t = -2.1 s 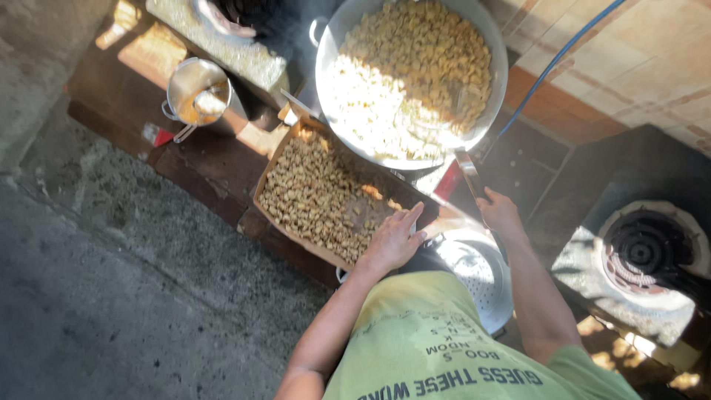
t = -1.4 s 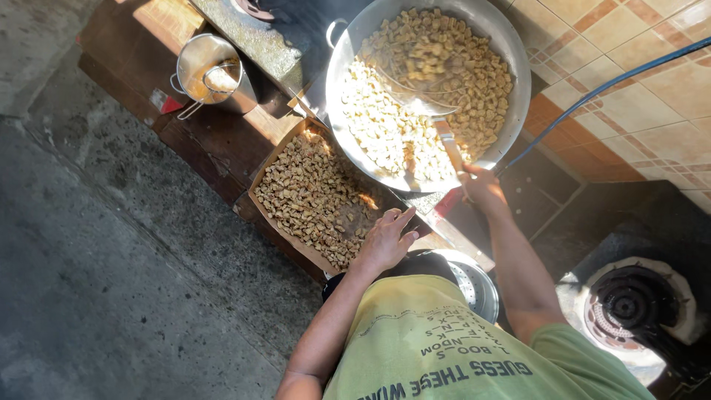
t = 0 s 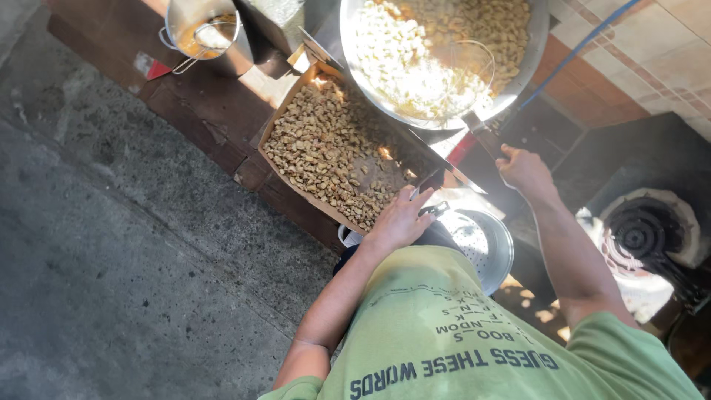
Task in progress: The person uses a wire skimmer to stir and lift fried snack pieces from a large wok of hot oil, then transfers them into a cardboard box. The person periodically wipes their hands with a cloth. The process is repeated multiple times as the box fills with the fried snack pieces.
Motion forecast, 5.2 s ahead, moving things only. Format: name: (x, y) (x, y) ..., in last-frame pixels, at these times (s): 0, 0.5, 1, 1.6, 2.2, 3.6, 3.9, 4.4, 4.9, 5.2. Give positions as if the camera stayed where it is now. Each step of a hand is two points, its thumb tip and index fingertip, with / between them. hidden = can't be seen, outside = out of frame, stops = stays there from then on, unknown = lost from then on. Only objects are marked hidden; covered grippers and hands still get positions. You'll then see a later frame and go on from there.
long-handled wire skimmer: (472, 118) (510, 123) (507, 83) (467, 107) (431, 129) (503, 70) (484, 89) (455, 109) (449, 111) (455, 83)
left hand: (431, 217)/(428, 188) (446, 209)/(444, 180) (466, 194)/(462, 163) (461, 211)/(452, 176) (394, 223)/(388, 188) (412, 210)/(409, 179) (412, 214)/(407, 184) (410, 215)/(405, 184) (399, 221)/(395, 189) (387, 211)/(376, 180)
right hand: (501, 164)/(507, 146) (527, 179)/(538, 165) (522, 133)/(525, 121) (489, 153)/(492, 141) (464, 176)/(471, 157) (515, 134)/(525, 129) (486, 147)/(499, 139) (466, 172)/(471, 169) (460, 165)/(466, 166) (483, 140)/(497, 136)

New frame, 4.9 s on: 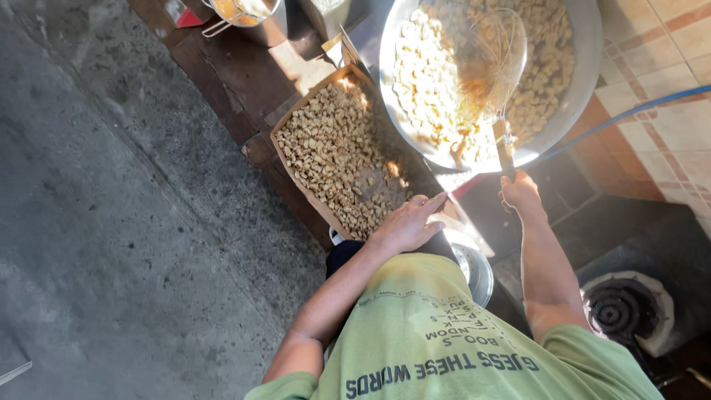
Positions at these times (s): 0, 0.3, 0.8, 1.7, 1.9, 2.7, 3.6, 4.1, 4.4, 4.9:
long-handled wire skimmer: (500, 122) (517, 95) (524, 67) (497, 118) (497, 113) (482, 143) (476, 99) (505, 115) (486, 120) (468, 73)
left hand: (441, 226)/(441, 193) (432, 214)/(424, 180) (449, 214)/(444, 181) (445, 217)/(444, 184) (444, 216)/(441, 184) (438, 233)/(423, 197) (435, 198)/(425, 159) (460, 192)/(461, 169) (421, 185)/(427, 165) (383, 126)/(399, 114)
right hand: (501, 179)/(504, 181) (533, 159)/(546, 157) (549, 109)/(555, 109) (495, 171)/(495, 173) (494, 158)/(499, 161) (448, 182)/(452, 186) (435, 149)/(436, 155) (458, 158)/(466, 161) (434, 153)/(443, 158) (413, 104)/(418, 115)

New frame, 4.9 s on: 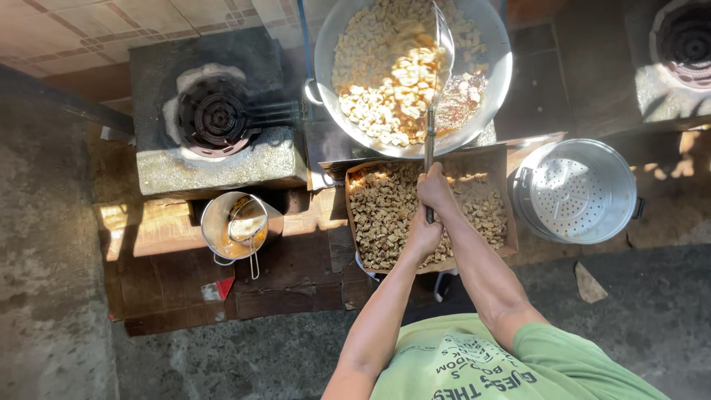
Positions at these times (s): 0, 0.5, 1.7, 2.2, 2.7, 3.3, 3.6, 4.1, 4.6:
long-handled wire skimmer: (431, 114) (423, 116) (429, 144) (413, 102) (442, 131) (447, 139) (449, 135) (436, 144) (431, 159)
left hand: (437, 225)/(431, 198) (429, 221)/(406, 188) (369, 212)/(378, 182) (362, 207)/(371, 178) (400, 225)/(403, 201) (411, 250)/(416, 226) (424, 252)/(420, 215) (378, 248)/(376, 220) (338, 245)/(340, 230)
right hand: (423, 172)/(434, 172) (412, 168)/(417, 173) (388, 174)/(394, 177) (376, 158)/(385, 164) (408, 176)/(416, 180) (415, 199)/(432, 194) (419, 197)/(425, 194) (412, 208)/(416, 211) (423, 222)/(434, 214)

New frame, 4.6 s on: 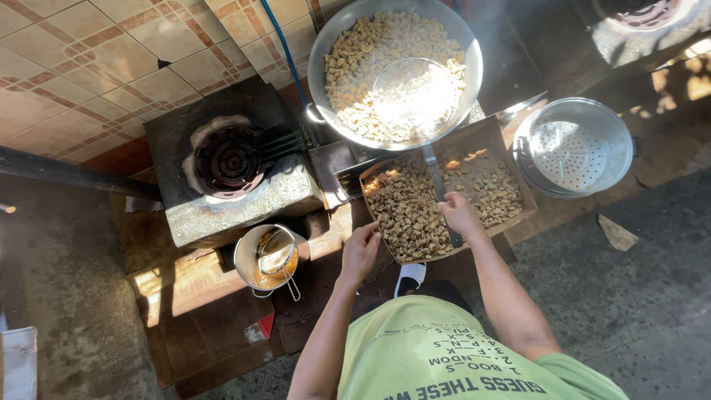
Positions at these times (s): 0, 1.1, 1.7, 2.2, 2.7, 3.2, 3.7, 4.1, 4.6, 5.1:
long-handled wire skimmer: (428, 150) (471, 220) stops
pink and blue cloth: outside outside outside outside outside outside outside outside outside (62, 293)
left hand: (378, 234)/(376, 222) (336, 341)/(329, 314) outside outside outside outside outside outside outside outside
right hand: (440, 202)/(447, 194) (400, 310)/(398, 298) outside/(373, 396) outside outside outside outside outside outside outside/(3, 344)

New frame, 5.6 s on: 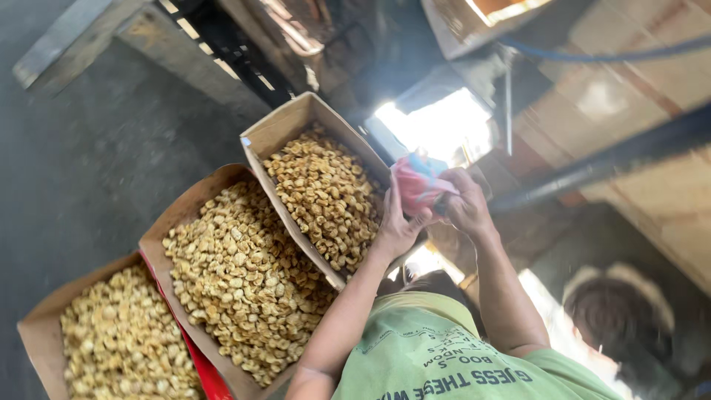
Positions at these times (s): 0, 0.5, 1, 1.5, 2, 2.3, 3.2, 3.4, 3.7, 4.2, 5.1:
pink and blue cloth: (419, 183) (473, 285) outside outside outside outside outside outside outside outside outside
left hand: (431, 218)/(394, 170) (462, 277)/(473, 265) outside/(493, 399) outside outside outside outside outside outside outside outside
right hand: (448, 193)/(439, 181) (477, 290)/(491, 266) outside outside outside outside outside outside outside outside outside

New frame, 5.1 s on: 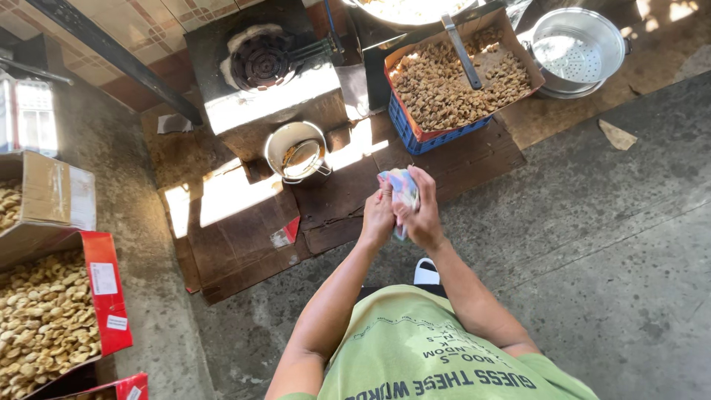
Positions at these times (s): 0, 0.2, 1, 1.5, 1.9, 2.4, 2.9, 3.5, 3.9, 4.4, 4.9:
pink and blue cloth: (400, 194) (404, 197) (435, 213) (364, 222) (291, 262) (155, 279) (79, 243) (12, 176) outside outside outside
left hand: (388, 182)/(403, 193) (395, 195)/(400, 184) (443, 237)/(417, 203) (360, 238)/(361, 234) (299, 273)/(297, 275) (181, 301)/(152, 286) (119, 257)/(95, 245) (48, 196)/(31, 182) (23, 169)/outside (5, 150)/outside (33, 155)/(15, 144)
right hand: (401, 204)/(413, 178) (412, 195)/(409, 193) (448, 185)/(439, 186) (370, 235)/(363, 230) (303, 232)/(302, 246) (190, 293)/(176, 256) (120, 248)/(109, 233) (57, 184)/(57, 170) (18, 153)/(22, 140) outside (33, 148)/(37, 145)

